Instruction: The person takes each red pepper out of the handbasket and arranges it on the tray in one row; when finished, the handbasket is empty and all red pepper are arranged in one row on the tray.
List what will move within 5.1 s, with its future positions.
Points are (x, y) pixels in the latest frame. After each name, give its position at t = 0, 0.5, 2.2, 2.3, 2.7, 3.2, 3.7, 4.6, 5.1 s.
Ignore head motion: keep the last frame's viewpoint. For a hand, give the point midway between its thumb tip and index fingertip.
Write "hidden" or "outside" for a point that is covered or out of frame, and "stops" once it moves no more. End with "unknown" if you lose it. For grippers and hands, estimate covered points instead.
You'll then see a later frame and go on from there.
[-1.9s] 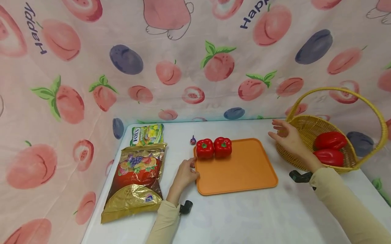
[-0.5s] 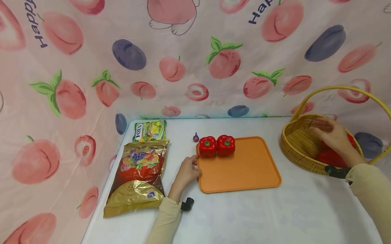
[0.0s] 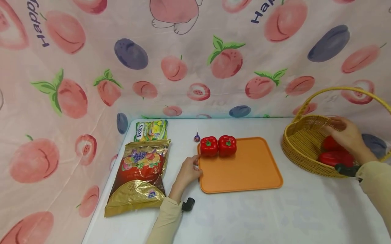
red bell pepper: (335, 143) (335, 143) hidden (324, 141) (324, 140) (323, 139) (322, 137) (320, 134) (318, 133)
right hand: (327, 122) (336, 123) unknown

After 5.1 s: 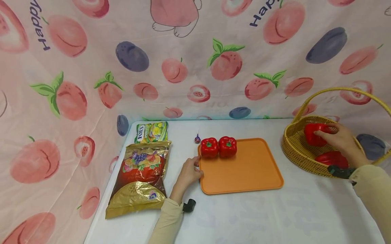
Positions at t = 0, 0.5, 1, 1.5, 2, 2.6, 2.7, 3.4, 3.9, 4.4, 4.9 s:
red bell pepper: (317, 134) (314, 134) (312, 134) (309, 134) (307, 133) (304, 133) (304, 133) (301, 132) (299, 131) (297, 129) (291, 127)
right hand: (323, 128) (320, 128) (317, 129) (315, 128) (312, 128) (310, 127) (310, 127) (307, 126) (305, 125) (302, 123) (297, 121)

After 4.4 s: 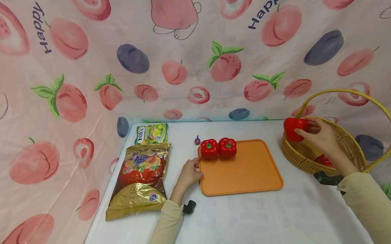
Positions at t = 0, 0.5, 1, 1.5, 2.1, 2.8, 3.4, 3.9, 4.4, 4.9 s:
red bell pepper: (296, 129) (290, 128) (284, 128) (275, 128) (264, 130) (257, 134) (252, 137) (249, 139) (248, 143) (248, 144)
right hand: (301, 124) (296, 122) (290, 122) (280, 123) (269, 125) (261, 130) (256, 132) (254, 135) (252, 139) (251, 142)

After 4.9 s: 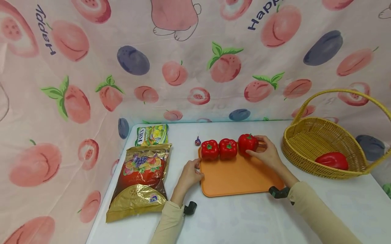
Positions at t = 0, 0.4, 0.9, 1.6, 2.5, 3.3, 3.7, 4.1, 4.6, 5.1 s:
right hand: (251, 143) (250, 146) (251, 147) (251, 148) (258, 143) (269, 138) (273, 136) (281, 132) (289, 131) (299, 130)

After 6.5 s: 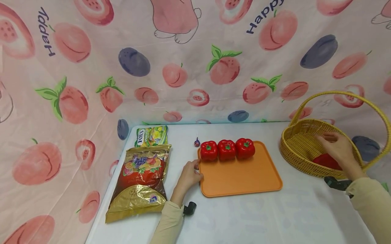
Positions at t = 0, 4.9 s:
red bell pepper: (327, 162) (312, 143)

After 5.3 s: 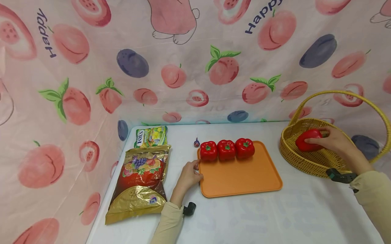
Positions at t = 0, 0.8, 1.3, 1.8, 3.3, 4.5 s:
red bell pepper: (309, 141) (298, 135) (290, 133) (281, 134) (265, 143) (262, 145)
right hand: (315, 134) (300, 128) (291, 127) (282, 129) (263, 140) (260, 142)

